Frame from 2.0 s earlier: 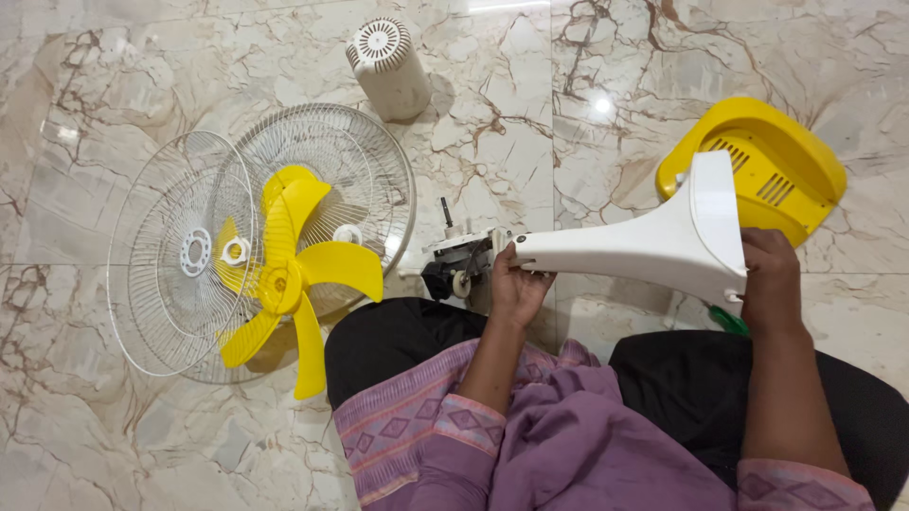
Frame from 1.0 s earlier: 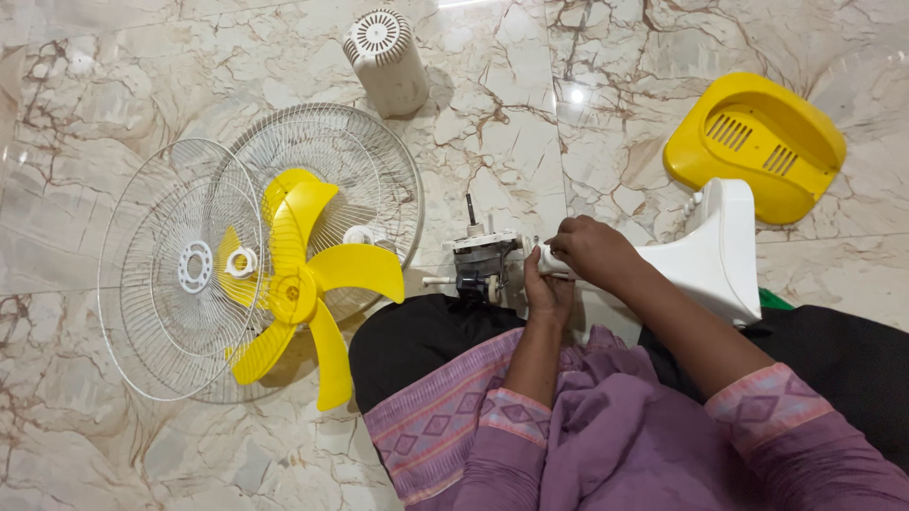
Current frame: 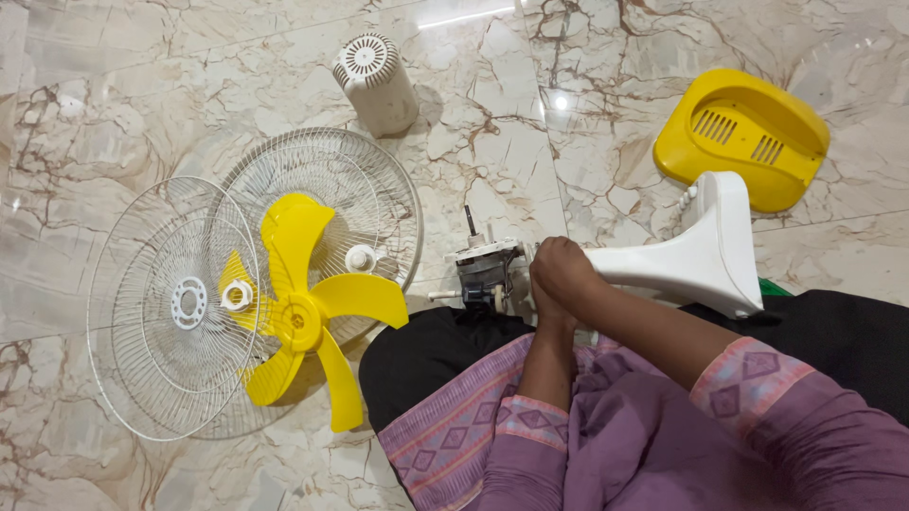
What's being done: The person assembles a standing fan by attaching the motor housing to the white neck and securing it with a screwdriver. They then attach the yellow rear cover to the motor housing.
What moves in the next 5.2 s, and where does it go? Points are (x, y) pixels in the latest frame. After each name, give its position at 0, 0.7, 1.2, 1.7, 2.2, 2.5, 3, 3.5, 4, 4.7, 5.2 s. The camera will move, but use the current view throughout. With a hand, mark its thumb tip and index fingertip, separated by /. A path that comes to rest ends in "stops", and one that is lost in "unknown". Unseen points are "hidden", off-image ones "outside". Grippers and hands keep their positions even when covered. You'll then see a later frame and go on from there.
white fan neck stand: (682, 261) (679, 259) (670, 254) (678, 262) (655, 277) (698, 241) (709, 237) (710, 238) (711, 244) (702, 235) (694, 263)
green-handled screwdriver: (773, 288) (773, 288) (808, 240) (847, 187) (654, 252) (615, 251) (601, 253) (593, 255) (581, 261) (620, 266) (579, 245)
left hand: (563, 252)/(571, 243) (558, 256)/(555, 243) (550, 250)/(550, 244) (560, 258)/(556, 249) (537, 252)/(552, 252) (540, 252)/(554, 251) (544, 254)/(558, 253) (544, 255)/(558, 254) (542, 253)/(555, 251) stops
right hand: (552, 269)/(559, 261) (770, 248)/(791, 229) (726, 277)/(731, 260) (842, 213)/(859, 204) (680, 265)/(665, 250) (651, 258)/(629, 244) (633, 254)/(624, 245) (623, 257)/(619, 250) (608, 273)/(607, 268) (632, 264)/(639, 264) (581, 270)/(583, 245)

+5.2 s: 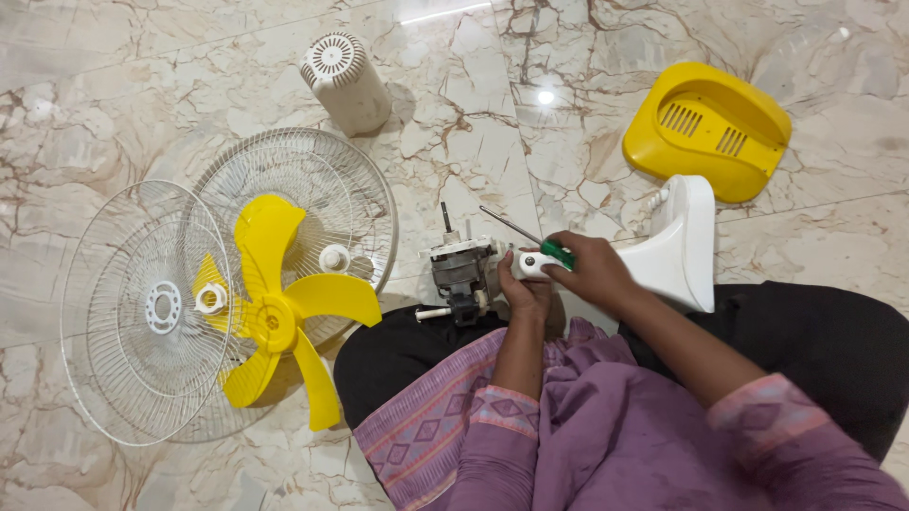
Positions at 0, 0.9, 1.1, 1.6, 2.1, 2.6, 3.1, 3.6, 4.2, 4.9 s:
white fan neck stand: (658, 260) (653, 242) (655, 236) (672, 221) (674, 206) (679, 210) (656, 218) (657, 219) (611, 232) (657, 229)
fan motor assembly: (462, 274) (463, 272) (462, 273) (471, 272) (471, 272) (460, 263) (458, 252) (458, 241) (456, 244) (455, 250)
green-handled screwdriver: (543, 244) (503, 241) (514, 229) (590, 246) (585, 230) (587, 223) (592, 219) (587, 216) (613, 215) (545, 234)
left hand: (508, 255)/(523, 252) (514, 262)/(530, 251) (524, 256)/(535, 252) (541, 237)/(543, 250) (512, 252)/(519, 248) (495, 247)/(493, 247) (501, 238)/(481, 251) (497, 266)/(512, 261) (484, 265)/(520, 247) (485, 264)/(526, 246)
right hand: (546, 270)/(548, 244) (527, 253)/(529, 240) (532, 242)/(531, 227) (625, 258)/(611, 226) (630, 248)/(620, 222) (624, 251)/(619, 223) (617, 250)/(605, 219) (609, 248)/(603, 220) (612, 226)/(611, 210) (558, 242)/(559, 226)

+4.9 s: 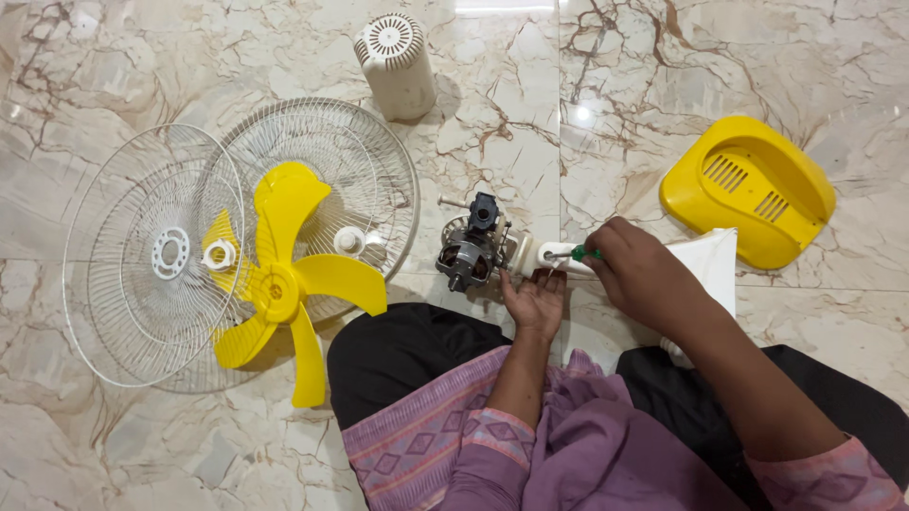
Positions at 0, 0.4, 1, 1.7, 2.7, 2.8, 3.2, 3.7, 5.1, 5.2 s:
green-handled screwdriver: (577, 254) (570, 255) (567, 255) (559, 256) (579, 263) (579, 266) (579, 272) (559, 260) (604, 336) (604, 336)
left hand: (500, 269)/(544, 259) (502, 271)/(544, 258) (505, 272)/(543, 258) (504, 268)/(544, 258) (511, 264)/(538, 257) (512, 265)/(537, 257) (511, 266)/(538, 259) (525, 262)/(541, 261) (536, 259)/(551, 267) (536, 260)/(552, 265)
right hand: (588, 264)/(593, 249) (575, 264)/(577, 250) (575, 264)/(576, 251) (575, 257)/(566, 244) (595, 277)/(603, 266) (594, 282)/(601, 273) (594, 292)/(598, 281) (580, 263)/(581, 260) (571, 272)/(590, 267) (562, 264)/(584, 255)

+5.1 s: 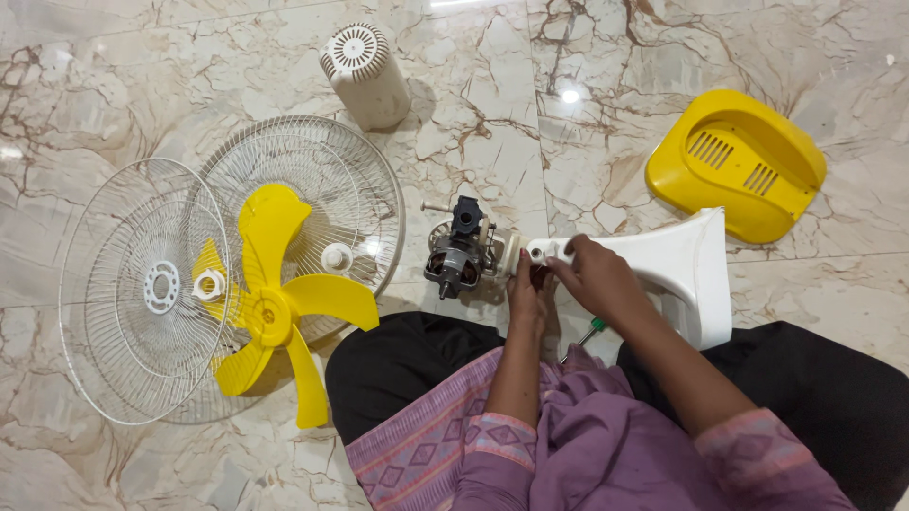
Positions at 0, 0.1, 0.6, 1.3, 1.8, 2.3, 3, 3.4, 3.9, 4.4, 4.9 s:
white fan neck stand: (659, 258) (656, 256) (664, 260) (663, 258) (661, 259) (657, 256) (654, 231) (651, 236) (650, 243) (648, 244) (635, 236)
left hand: (521, 254)/(538, 260) (521, 255)/(538, 258) (521, 252)/(535, 256) (519, 258)/(538, 255) (526, 256)/(536, 256) (529, 255)/(536, 255) (520, 257)/(526, 253) (516, 257)/(521, 253) (517, 257)/(518, 251) (517, 258)/(519, 253) (532, 276)/(524, 278)
right hand: (553, 267)/(573, 259) (544, 260)/(566, 247) (557, 262)/(545, 259) (572, 275)/(570, 224) (557, 277)/(554, 247) (556, 261)/(563, 226) (676, 263)/(711, 226) (672, 259)/(710, 214) (667, 262)/(701, 226) (668, 264)/(700, 231) (652, 251)/(681, 217)

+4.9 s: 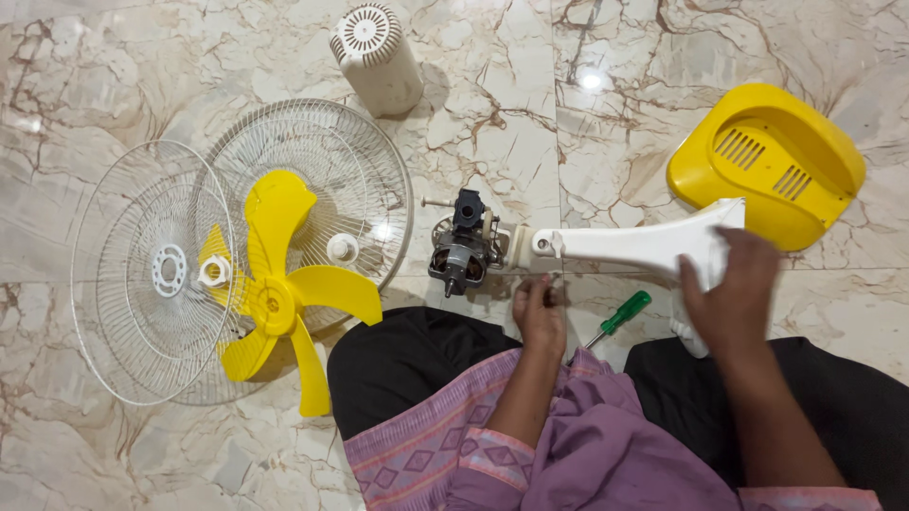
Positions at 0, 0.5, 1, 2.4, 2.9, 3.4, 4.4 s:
white fan neck stand: (658, 248) (667, 251) (671, 254) (675, 261) (668, 262) (667, 257) (680, 266)
small metal bolt: hidden (575, 281) (545, 243) hidden hidden hidden hidden
left hand: (544, 278)/(535, 279) (551, 281)/(554, 274) (529, 266)/(547, 263) (538, 264)/(548, 264) (531, 258)/(541, 260) (550, 274)/(539, 260) (537, 265)/(539, 261)
right hand: (675, 267)/(712, 233) (587, 285)/(584, 271) (552, 244)/(544, 237) (545, 253)/(544, 237) (704, 246)/(750, 201) (708, 217)/(720, 206) (726, 287)/(763, 213)

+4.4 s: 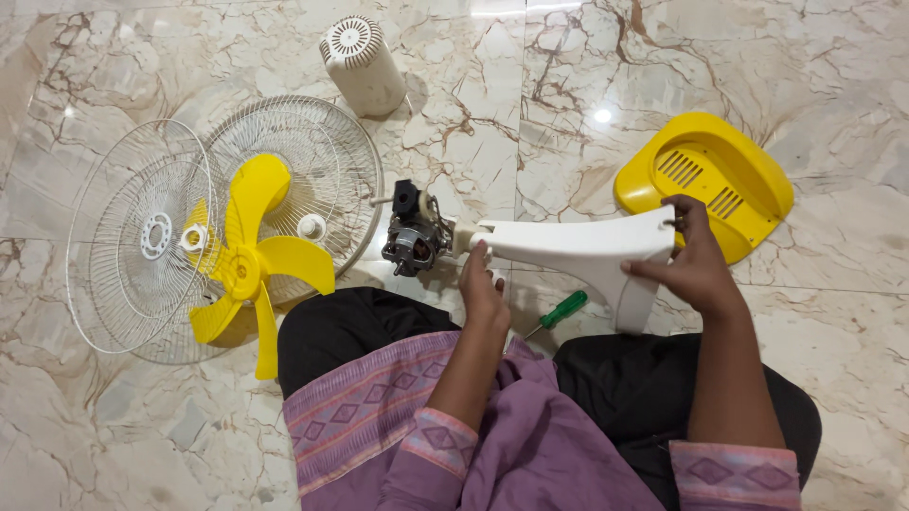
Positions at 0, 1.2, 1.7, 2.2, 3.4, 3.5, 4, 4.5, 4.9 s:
white fan neck stand: (592, 248) (547, 260) (558, 263) (562, 266) (577, 275) stops
fan motor assembly: (415, 231) (384, 230) stops
small metal nut: hidden hidden (648, 268) (652, 266) (452, 259) stops
left hand: (480, 249)/(486, 249) (448, 258)/(455, 255) (447, 262)/(457, 260) (450, 262)/(461, 262) (463, 264)/(476, 260) stops
right hand: (628, 268)/(664, 206) (590, 328)/(576, 305) (661, 285)/(657, 266) (649, 278)/(656, 270) (454, 259)/(454, 253) (456, 259)/(456, 254) (458, 261)/(457, 255) (458, 266)/(453, 256) (454, 259)/(454, 252)

